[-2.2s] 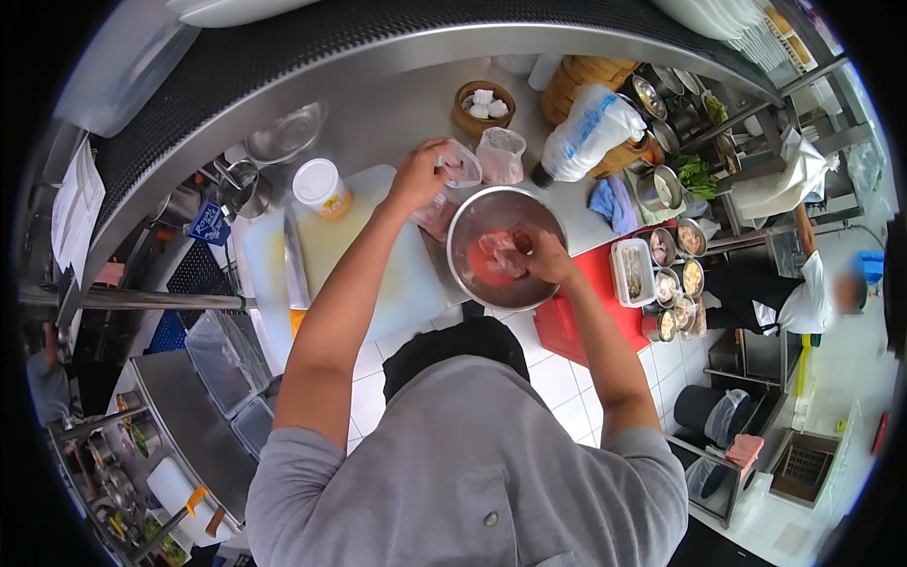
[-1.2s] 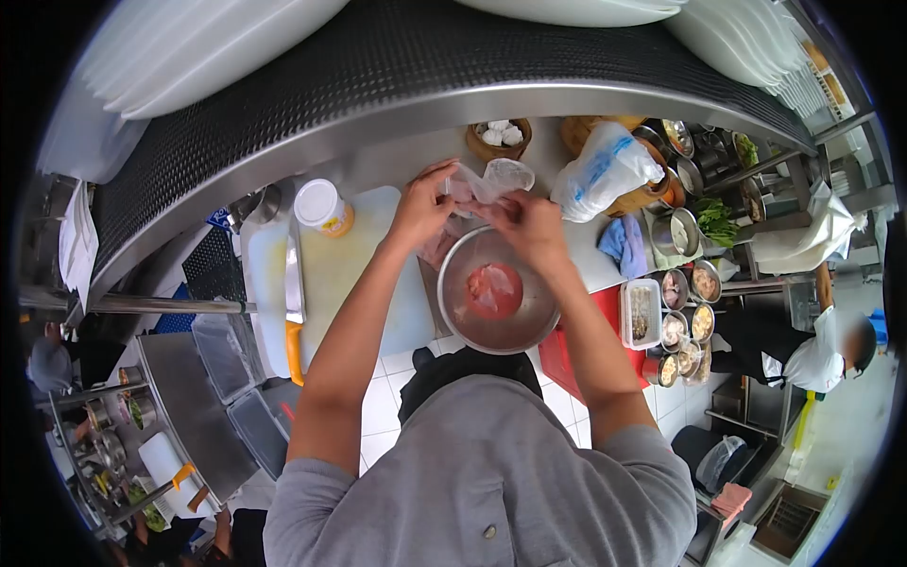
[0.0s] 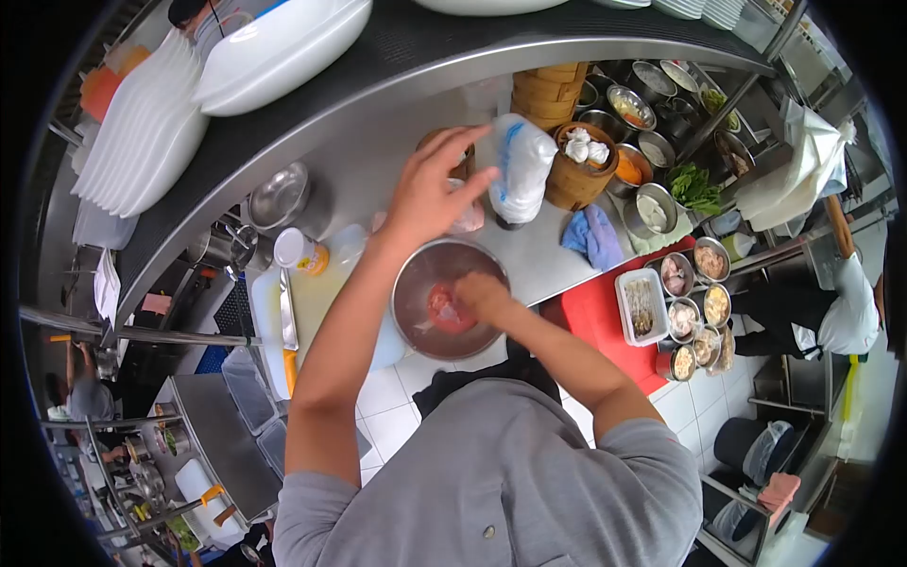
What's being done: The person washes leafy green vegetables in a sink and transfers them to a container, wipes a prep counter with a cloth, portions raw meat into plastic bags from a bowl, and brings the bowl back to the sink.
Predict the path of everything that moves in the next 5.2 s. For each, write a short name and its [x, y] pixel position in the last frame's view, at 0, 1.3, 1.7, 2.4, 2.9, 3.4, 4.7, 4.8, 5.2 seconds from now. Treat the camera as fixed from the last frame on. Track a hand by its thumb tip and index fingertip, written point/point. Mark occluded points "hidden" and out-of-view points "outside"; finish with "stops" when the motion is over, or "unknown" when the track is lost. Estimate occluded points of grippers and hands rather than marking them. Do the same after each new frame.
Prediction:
clear plastic portion bag: hidden [308, 319] [338, 340] [329, 333] [347, 323] [365, 299] [346, 313] [335, 317] [341, 298]
handful of raw meat pieces: [448, 306] [447, 304] [440, 298] [454, 297] [452, 288] [459, 281] [347, 313] [337, 318] [360, 316]
left hand: [492, 172]/[488, 132] [346, 361]/[343, 362] [329, 340]/[299, 328] [318, 356]/[312, 345] [333, 360]/[331, 340] [344, 340]/[348, 324] [307, 339]/[294, 320] [290, 344]/[278, 329] [307, 340]/[293, 324]
right hand: [459, 296]/[461, 296] [448, 294]/[453, 284] [436, 309]/[443, 286] [450, 314]/[461, 290] [448, 309]/[439, 288] [442, 298]/[448, 286] [334, 319]/[335, 295] [320, 329]/[318, 305] [356, 285]/[348, 270]

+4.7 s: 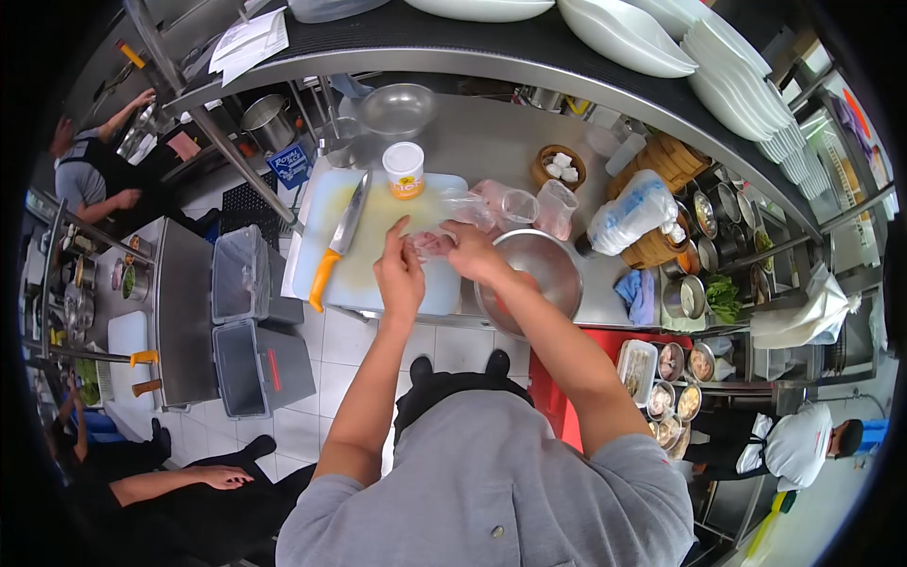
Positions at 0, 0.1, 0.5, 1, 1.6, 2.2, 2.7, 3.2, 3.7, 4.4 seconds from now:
large steel mixing bowl: [530, 282] [530, 282] [530, 282] [530, 282] [537, 297] [640, 474] [691, 517] [741, 462] [759, 405] [781, 297]
left hand: [410, 243]/[410, 219] [395, 237]/[393, 216] [405, 245]/[398, 223] [409, 273]/[379, 253] [494, 323]/[490, 319] [617, 462]/[618, 462] [678, 515]/[678, 516] [733, 463]/[731, 464] [751, 414]/[750, 416] [776, 309]/[776, 311]
right hand: [440, 240]/[445, 222] [428, 241]/[432, 220] [485, 223]/[481, 207] [553, 280]/[550, 268] [562, 341]/[564, 338] [650, 486]/[654, 478] [702, 522]/[701, 518] [743, 468]/[741, 464] [769, 406]/[767, 403] [792, 290]/[790, 286]

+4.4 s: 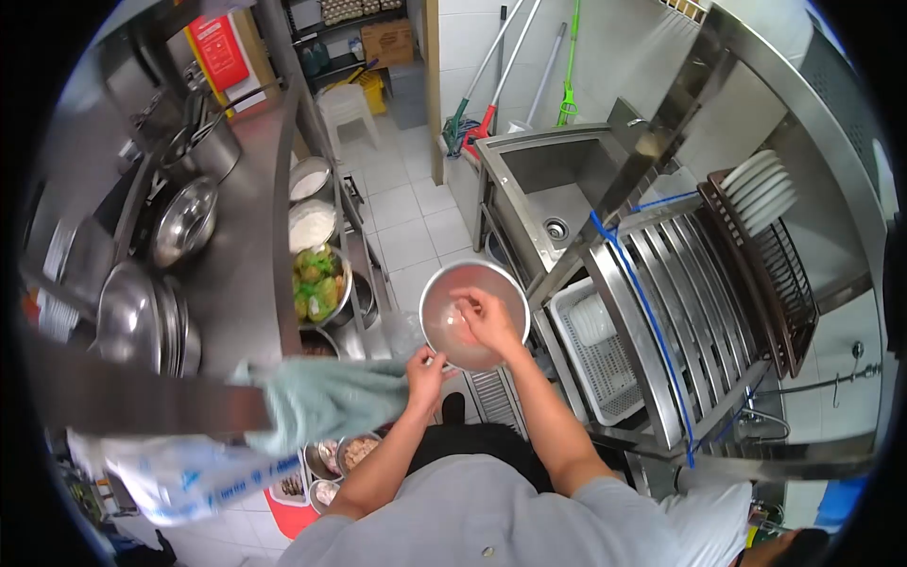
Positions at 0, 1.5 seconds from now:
large steel mixing bowl: [473, 315] [600, 169]
left hand: [443, 354]/[440, 360] [590, 149]/[587, 147]
right hand: [462, 301]/[454, 294] [604, 146]/[597, 147]

